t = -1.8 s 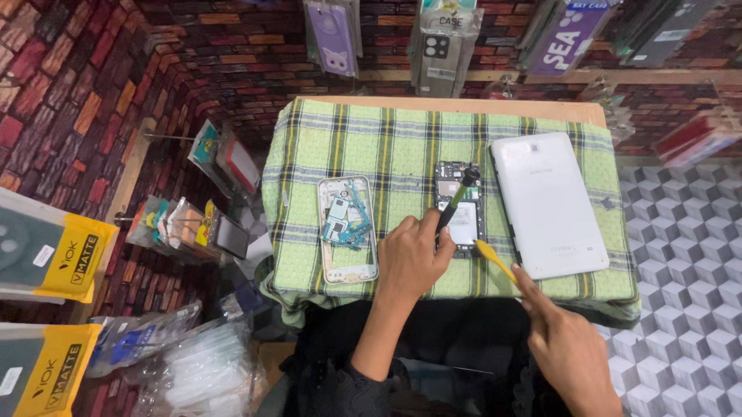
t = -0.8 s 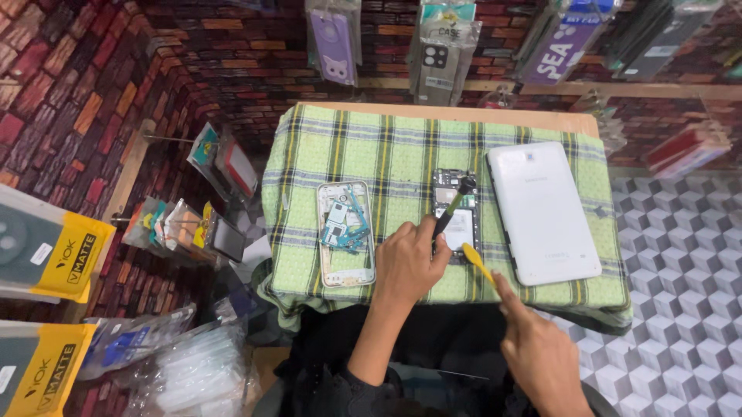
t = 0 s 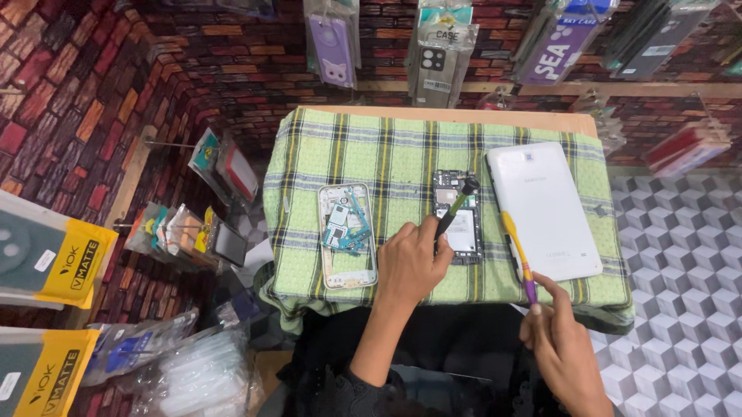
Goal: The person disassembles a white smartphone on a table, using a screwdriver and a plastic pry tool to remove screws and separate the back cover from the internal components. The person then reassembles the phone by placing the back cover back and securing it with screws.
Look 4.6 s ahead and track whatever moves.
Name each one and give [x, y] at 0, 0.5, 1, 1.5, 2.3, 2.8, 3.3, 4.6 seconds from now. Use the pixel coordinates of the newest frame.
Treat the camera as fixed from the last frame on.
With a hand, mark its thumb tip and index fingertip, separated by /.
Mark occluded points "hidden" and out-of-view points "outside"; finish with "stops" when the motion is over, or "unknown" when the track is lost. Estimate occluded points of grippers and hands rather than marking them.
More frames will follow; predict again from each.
yellow and purple toothbrush: [525, 266] [511, 285] [508, 288] [504, 249] [502, 242] [510, 228] [487, 212] [488, 236]
right hand: [532, 305]/[535, 276] [522, 332]/[523, 282] [522, 332]/[517, 283] [519, 292]/[510, 242] [519, 280]/[507, 234] [528, 270]/[519, 225] [502, 255]/[495, 209] [513, 274]/[495, 227]

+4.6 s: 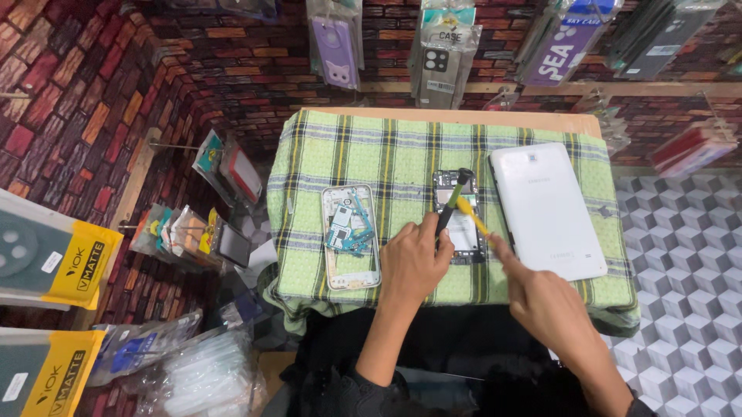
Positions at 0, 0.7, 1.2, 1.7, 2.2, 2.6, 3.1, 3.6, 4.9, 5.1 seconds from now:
yellow and purple toothbrush: [492, 237] [492, 228] [469, 231] [487, 224] [484, 223] [487, 210] [466, 211] [479, 213] [509, 199] [503, 195]
right hand: [517, 276]/[498, 228] [516, 262]/[499, 221] [504, 264]/[474, 221] [518, 257]/[493, 216] [510, 252]/[489, 212] [510, 242]/[482, 208] [495, 242]/[471, 211] [506, 243]/[481, 205] [542, 212]/[515, 197] [533, 209]/[501, 189]

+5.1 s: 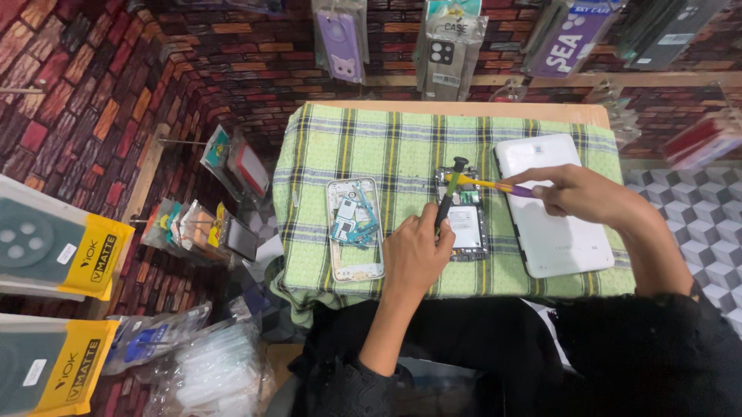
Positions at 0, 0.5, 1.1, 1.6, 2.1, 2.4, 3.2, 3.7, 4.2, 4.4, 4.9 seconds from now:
yellow and purple toothbrush: [510, 189] [509, 190] [501, 189] [500, 189] [529, 162] [510, 174] [586, 106] [578, 111] [601, 123] [555, 145] [520, 177]
black and green screwdriver: [448, 197] [444, 193] [441, 192] [440, 192] [474, 209] [478, 208] [537, 126] [531, 129] stops
left hand: [447, 220]/[435, 217] [442, 218]/[432, 217] [439, 215]/[431, 214] [441, 213]/[431, 214] [457, 223]/[454, 209] [460, 225]/[455, 206] [452, 217]/[437, 186] [450, 217]/[439, 191] [447, 216]/[439, 195] stops
right hand: [540, 202]/[507, 182] [538, 205]/[515, 185] [537, 209]/[509, 189] [531, 205]/[504, 183] [521, 190]/[517, 163] [513, 197]/[514, 186] [579, 120]/[589, 103] [573, 125]/[578, 109] [589, 144]/[594, 129] [564, 171]/[571, 143] [535, 200]/[531, 178]

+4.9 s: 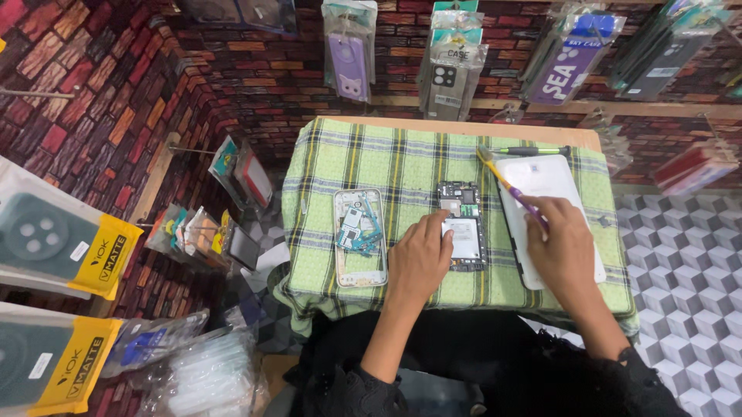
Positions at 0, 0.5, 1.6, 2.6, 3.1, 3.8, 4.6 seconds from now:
yellow and purple toothbrush: [517, 195] [565, 191] hidden [602, 215] stops
black and green screwdriver: [527, 151] [527, 151] [528, 150] [503, 170] [510, 185] [511, 173] [545, 168]
blue circuit board: [358, 228] [358, 228] [358, 228] [358, 228] [356, 226] [396, 214] [449, 203]
left hand: [449, 230]/[442, 213] [450, 232]/[443, 213] [452, 232]/[448, 215] [435, 224]/[430, 226] [366, 249]/[336, 217] [393, 209]/[386, 193] [447, 205]/[449, 198]
right hand: [531, 219]/[528, 197] [583, 217]/[584, 197] [547, 157]/[540, 140] [523, 176]/[522, 169] [526, 169]/[517, 162] [532, 157]/[524, 153] [581, 156]/[571, 152]

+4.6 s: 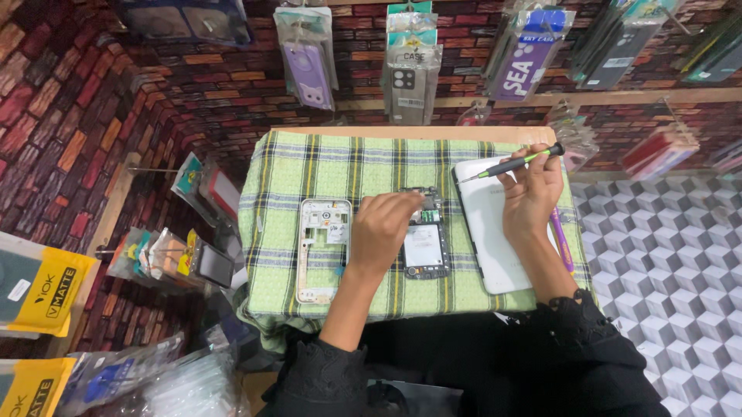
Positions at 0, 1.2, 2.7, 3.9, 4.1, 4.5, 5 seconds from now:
black and green screwdriver: [510, 164] [527, 176] [505, 180] stops
left hand: [419, 207]/[420, 200] [414, 228]/[417, 182] [431, 289]/[428, 271] [442, 281]/[440, 266] stops
right hand: [545, 150]/[536, 147] [560, 153]/[547, 147] [532, 148]/[516, 139] stops

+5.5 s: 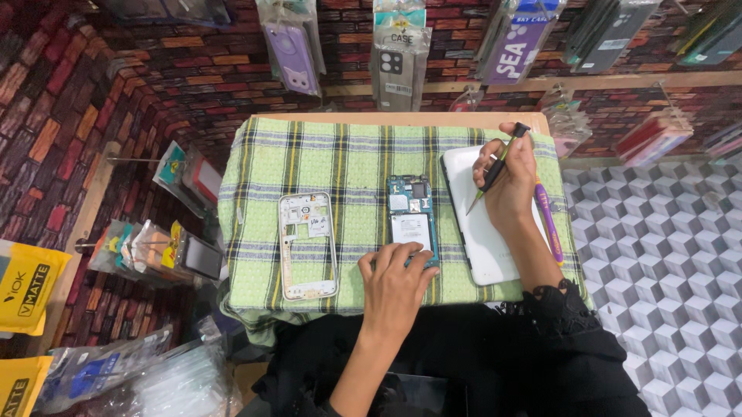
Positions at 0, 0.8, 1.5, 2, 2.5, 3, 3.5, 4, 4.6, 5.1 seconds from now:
yellow and purple toothbrush: [543, 197] [543, 197] [543, 197] [545, 195] [511, 189] [460, 213] [483, 224] [497, 272] [562, 170] [541, 186]
black and green screwdriver: [495, 169] [494, 170] [573, 176] [578, 213] [544, 214] [493, 242] [511, 263] [522, 320] [576, 198] [571, 199]
left hand: [436, 272]/[427, 255] [447, 256]/[434, 225] [434, 266]/[414, 211] [434, 265]/[413, 203] [437, 264]/[408, 203] [436, 267]/[412, 207] [441, 268]/[414, 208] [439, 267]/[414, 205] [435, 259]/[410, 204] [434, 240]/[414, 206]
right hand: [521, 136]/[504, 126] [520, 134]/[502, 124] [611, 155]/[588, 141] [555, 212]/[570, 205] [521, 221]/[524, 185] [487, 237]/[463, 208] [531, 254]/[492, 220] [551, 308]/[512, 276] [561, 196]/[567, 164] [558, 195]/[565, 191]

